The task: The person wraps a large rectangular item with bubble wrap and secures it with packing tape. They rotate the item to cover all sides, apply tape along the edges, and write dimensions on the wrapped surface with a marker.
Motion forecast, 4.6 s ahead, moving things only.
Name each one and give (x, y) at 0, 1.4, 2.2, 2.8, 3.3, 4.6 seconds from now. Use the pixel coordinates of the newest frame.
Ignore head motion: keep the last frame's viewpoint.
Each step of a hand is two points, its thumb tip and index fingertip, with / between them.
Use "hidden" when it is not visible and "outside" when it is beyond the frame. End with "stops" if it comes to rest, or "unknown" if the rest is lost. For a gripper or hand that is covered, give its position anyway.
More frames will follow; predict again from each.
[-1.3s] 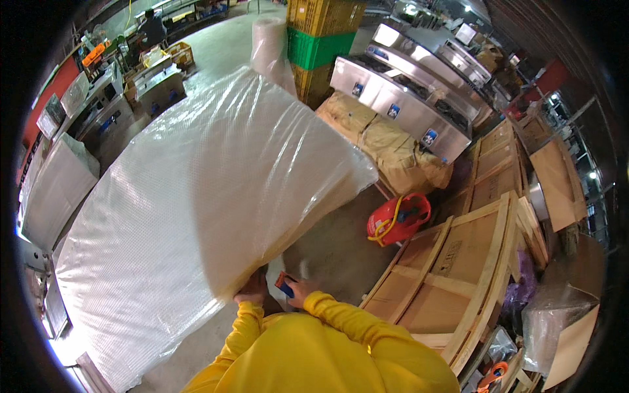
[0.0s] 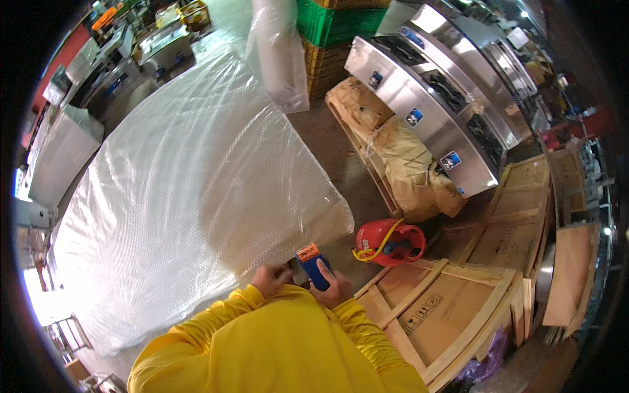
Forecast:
blue and orange tape dispenser: (314, 268) (296, 256) (345, 264) (325, 244) (282, 262) (181, 327)
large bubble wrap sheet: (192, 201) (190, 189) (231, 165) (233, 168) (254, 178) (173, 274)
left hand: (288, 273)/(285, 267) (279, 248)/(286, 236) (339, 236)/(336, 244) (312, 180)/(311, 171) (334, 199)/(329, 194) (245, 256)/(246, 253)
right hand: (312, 286)/(318, 259) (296, 266)/(297, 246) (339, 280)/(357, 259) (337, 244)/(333, 231) (294, 263)/(298, 248) (187, 324)/(190, 309)

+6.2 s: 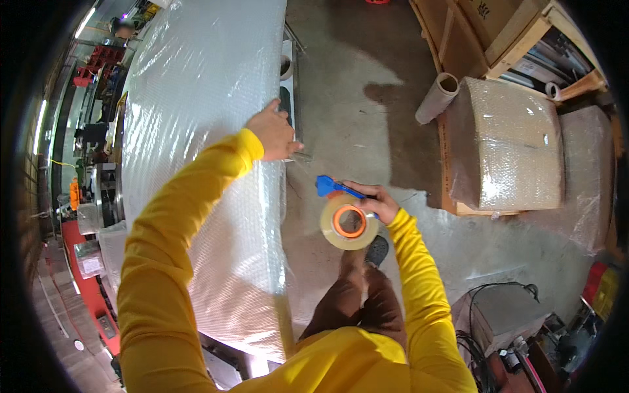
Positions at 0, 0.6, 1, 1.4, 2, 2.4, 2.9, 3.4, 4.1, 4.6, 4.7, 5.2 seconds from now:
blue and orange tape dispenser: (346, 213) (312, 250) (348, 262) (331, 281) (319, 325) (313, 364) (284, 362) (328, 343) (449, 301) (471, 164) (470, 146) (444, 41)
large bubble wrap sheet: (211, 138) (209, 162) (211, 204) (212, 207) (204, 224) (206, 225) (202, 263) (196, 33) stops
left hand: (296, 151)/(276, 147) (284, 171)/(271, 168) (290, 277)/(303, 268) (277, 278)/(276, 278) (298, 272)/(289, 263) (295, 264)/(286, 261) (289, 350)/(292, 336) (282, 343)/(298, 338) (293, 228)/(282, 211) (295, 66)/(285, 62) (298, 41)/(286, 40) outside
right hand: (356, 211)/(341, 189) (324, 242)/(310, 221) (356, 256)/(344, 236) (340, 276)/(332, 254) (329, 323)/(322, 303) (318, 370)/(315, 354) (287, 368)/(286, 351) (324, 355)/(332, 336) (445, 317)/(462, 295) (470, 162)/(480, 147) (467, 137)/(478, 125) (438, 25)/(446, 28)

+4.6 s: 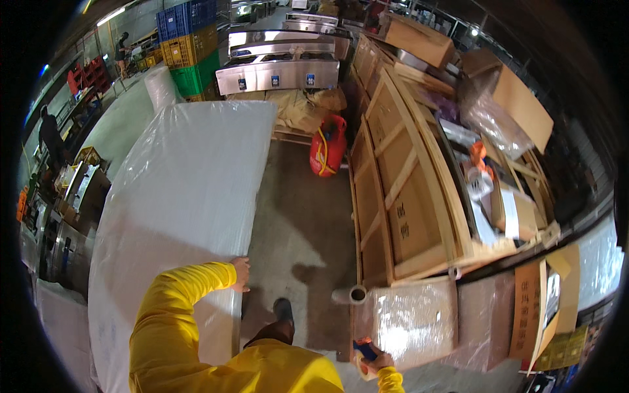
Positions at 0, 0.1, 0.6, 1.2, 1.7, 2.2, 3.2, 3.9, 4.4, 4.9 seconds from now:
blue and orange tape dispenser: (365, 356) (364, 342) (361, 242) (340, 111) (290, 79) (239, 71) (129, 102) (158, 136) (153, 122) (153, 122)
large bubble wrap sheet: (182, 206) (182, 206) (182, 206) (182, 206) (182, 206) (182, 206) (182, 206) (182, 206) (158, 150) (174, 108)
left hand: (247, 292)/(238, 280) (251, 269)/(241, 258) (266, 168)/(256, 164) (284, 130)/(283, 128) (237, 115)/(228, 116) (218, 108)/(207, 116) (156, 110)/(156, 116) (161, 138)/(159, 142) (159, 137)/(161, 135) (152, 124)/(158, 115)
right hand: (361, 361)/(372, 347) (360, 347)/(372, 333) (359, 256)/(366, 251) (343, 124)/(343, 119) (294, 92)/(289, 90) (247, 84)/(238, 84) (140, 117)/(128, 121) (169, 144)/(175, 144) (150, 165)/(151, 167) (149, 145)/(149, 146)

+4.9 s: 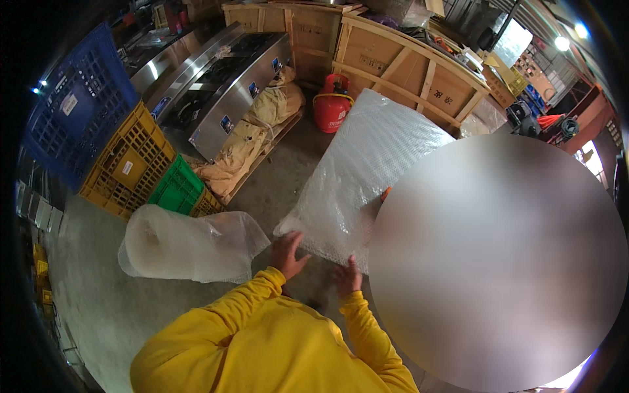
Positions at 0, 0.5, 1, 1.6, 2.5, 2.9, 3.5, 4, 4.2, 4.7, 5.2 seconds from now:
blue and orange tape dispenser: (385, 195) (385, 195) (397, 211) (304, 237) (289, 248) (288, 249) (289, 251) (295, 244) (294, 246) (285, 260) (284, 268)
large bubble wrap sheet: (364, 172) (408, 192) (418, 191) (405, 173) (405, 173) (398, 182) (403, 186) (409, 197) (409, 200) (404, 199) (412, 199)
left hand: (307, 254)/(304, 233) (284, 241)/(284, 238) (293, 242)/(294, 239) (313, 222)/(307, 235) (306, 217)/(324, 201) (301, 236)/(309, 229) (294, 231)/(310, 227) (294, 237)/(297, 229) (299, 240)/(297, 244) (289, 229)/(292, 233) (289, 222)/(292, 237)
right hand: (354, 257)/(346, 262) (331, 263)/(327, 267) (386, 221)/(402, 211) (285, 267)/(314, 255) (270, 266)/(296, 258) (268, 270)/(295, 262) (271, 269)/(298, 260) (279, 262)/(303, 253) (277, 264)/(302, 255) (266, 277)/(293, 268) (265, 280)/(288, 274)

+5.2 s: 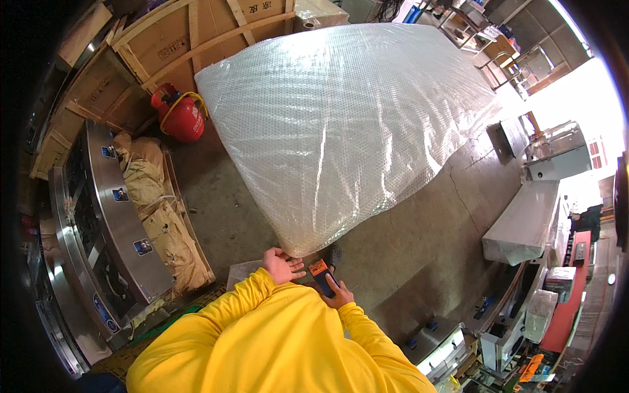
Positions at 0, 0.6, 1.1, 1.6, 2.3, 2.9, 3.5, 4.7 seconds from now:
blue and orange tape dispenser: (323, 278) (305, 260) (316, 259) (395, 254) (389, 218) (409, 224) (408, 223) (376, 220)
large bubble wrap sheet: (339, 118) (349, 118) (358, 120) (375, 112) (375, 112) (362, 114) (364, 118) (376, 111)
left hand: (281, 249)/(296, 253) (270, 240)/(283, 239) (254, 222)/(267, 215) (376, 235)/(377, 243) (357, 160)/(349, 152) (347, 208)/(350, 207) (352, 213)/(356, 209) (353, 191)/(364, 195)
right hand: (321, 297)/(327, 274) (297, 270)/(304, 245) (316, 272)/(320, 253) (396, 273)/(405, 248) (387, 235)/(390, 213) (411, 242)/(412, 218) (408, 240)/(411, 216) (372, 235)/(376, 212)

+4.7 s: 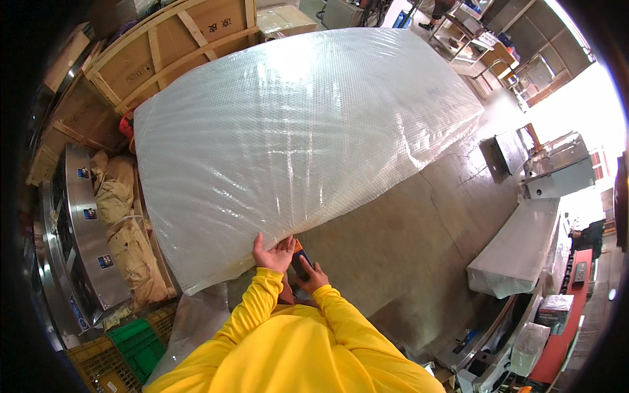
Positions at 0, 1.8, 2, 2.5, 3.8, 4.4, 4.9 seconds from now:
blue and orange tape dispenser: (300, 261) (395, 201) (390, 197) (409, 209) (375, 198) (419, 207) (451, 179)
large bubble wrap sheet: (295, 138) (363, 108) (363, 108) (335, 129) (327, 125) (330, 116) (330, 116)
left hand: (258, 234)/(282, 235) (373, 144)/(368, 142) (370, 143)/(364, 140) (350, 209)/(352, 209) (376, 220)/(374, 204) (389, 210)/(378, 205) (430, 169)/(431, 177)
right hand: (295, 278)/(300, 253) (393, 219)/(398, 196) (391, 214)/(395, 193) (411, 227)/(412, 204) (373, 214)/(374, 191) (417, 218)/(424, 202) (453, 195)/(458, 174)

